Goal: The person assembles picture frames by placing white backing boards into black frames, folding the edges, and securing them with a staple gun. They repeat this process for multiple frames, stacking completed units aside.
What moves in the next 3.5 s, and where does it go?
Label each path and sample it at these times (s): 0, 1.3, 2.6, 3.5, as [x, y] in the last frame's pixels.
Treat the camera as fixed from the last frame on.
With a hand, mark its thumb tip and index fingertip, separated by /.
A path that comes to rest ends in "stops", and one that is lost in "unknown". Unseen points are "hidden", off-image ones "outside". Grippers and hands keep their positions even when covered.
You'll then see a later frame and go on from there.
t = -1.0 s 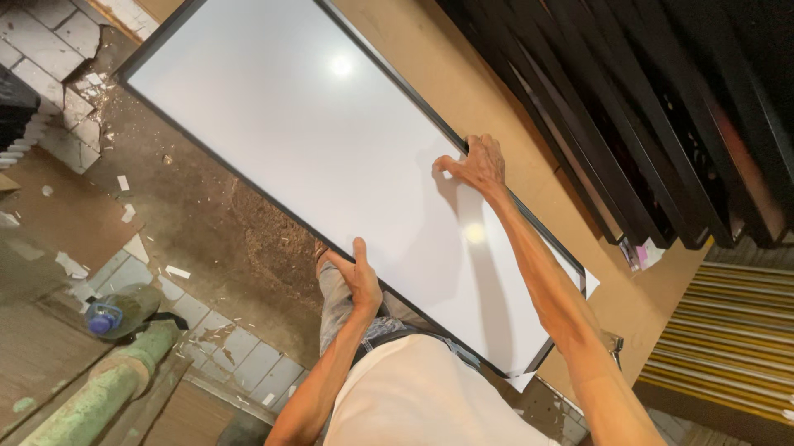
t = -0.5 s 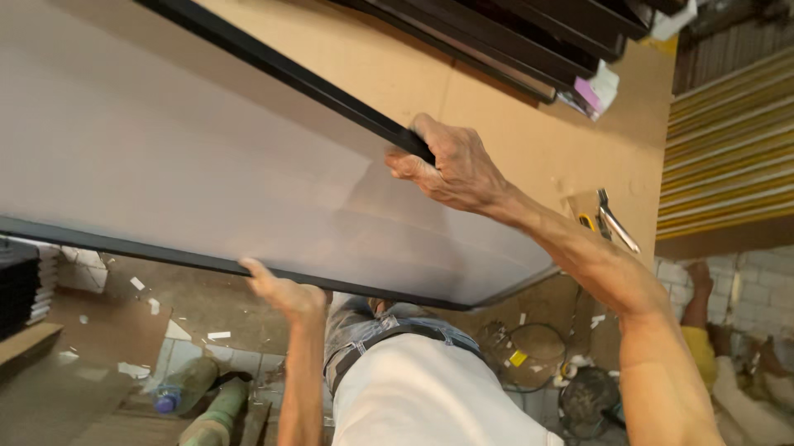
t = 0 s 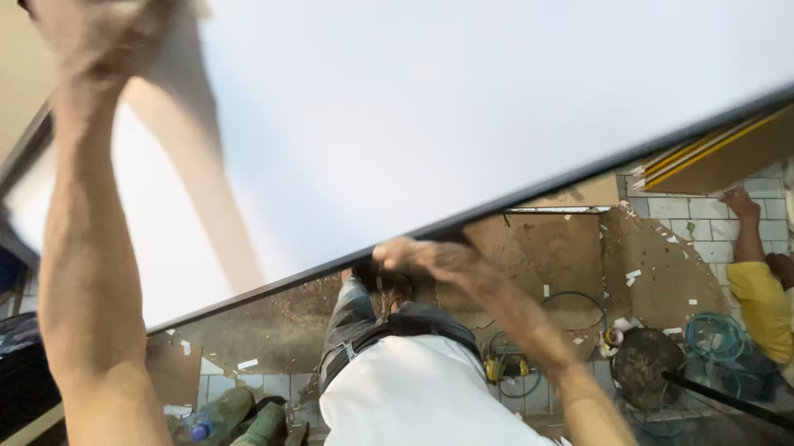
black picture frame with white board: [372, 118] [239, 153] [266, 146] [266, 146]
pink and white paper corner protector: [499, 33] [499, 33] [477, 126] [463, 133]
left hand: [168, 13]/[133, 0] [299, 113]/[283, 116] [466, 97]/[469, 98] [451, 118]/[449, 114]
right hand: [390, 259]/[384, 259] [505, 91]/[520, 64] [489, 132]/[504, 104] [478, 150]/[482, 142]

